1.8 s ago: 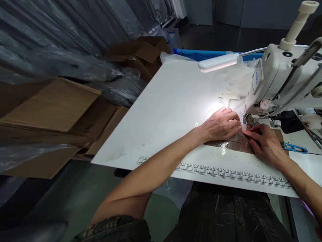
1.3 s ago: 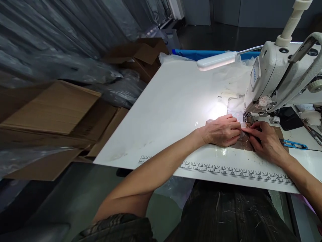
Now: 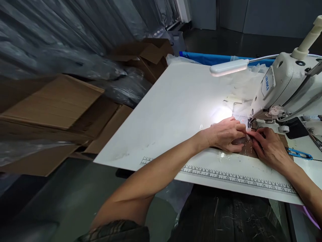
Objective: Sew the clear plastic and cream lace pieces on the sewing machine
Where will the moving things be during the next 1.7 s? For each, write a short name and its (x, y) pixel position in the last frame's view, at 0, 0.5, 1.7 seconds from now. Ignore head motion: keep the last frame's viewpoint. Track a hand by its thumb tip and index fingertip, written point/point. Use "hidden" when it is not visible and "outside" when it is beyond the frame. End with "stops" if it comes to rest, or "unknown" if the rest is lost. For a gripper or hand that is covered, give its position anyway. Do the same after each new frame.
clear plastic piece with pale trim: (245, 126) (243, 122) (233, 112)
left hand: (242, 144)/(241, 140) (243, 142)/(240, 137) (246, 133)/(246, 123)
right hand: (253, 139)/(246, 132) (252, 138)/(246, 130) (275, 143)/(270, 137)

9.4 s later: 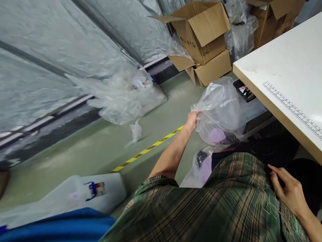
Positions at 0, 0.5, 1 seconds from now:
large clear plastic bag: (231, 117) (227, 114) (225, 128)
right hand: (271, 172)/(264, 164) (260, 153)/(259, 147) (236, 145)/(237, 148)

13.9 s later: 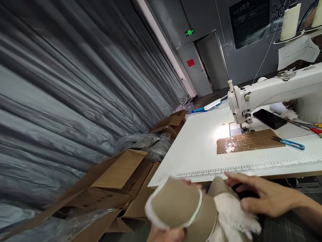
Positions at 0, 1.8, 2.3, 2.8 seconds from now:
bundle of beige fabric and cream lace pieces: (199, 212) (212, 177) (214, 152) (205, 156)
thin white tie band: hidden (188, 152) (168, 160) (197, 170)
right hand: (241, 214)/(224, 177) (219, 209)/(226, 174) (208, 171)/(208, 144) (223, 166)/(217, 152)

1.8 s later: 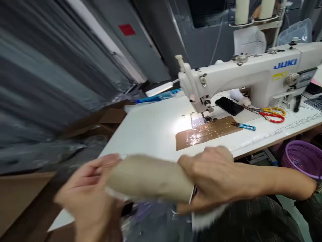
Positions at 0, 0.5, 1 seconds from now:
bundle of beige fabric and cream lace pieces: (166, 180) (170, 149) (150, 158)
thin white tie band: (121, 159) (74, 183) (136, 181)
left hand: (118, 152)/(106, 158) (87, 180)/(97, 181) (145, 190)/(147, 193)
right hand: (171, 219)/(182, 173) (162, 174)/(161, 141) (176, 165)/(169, 150)

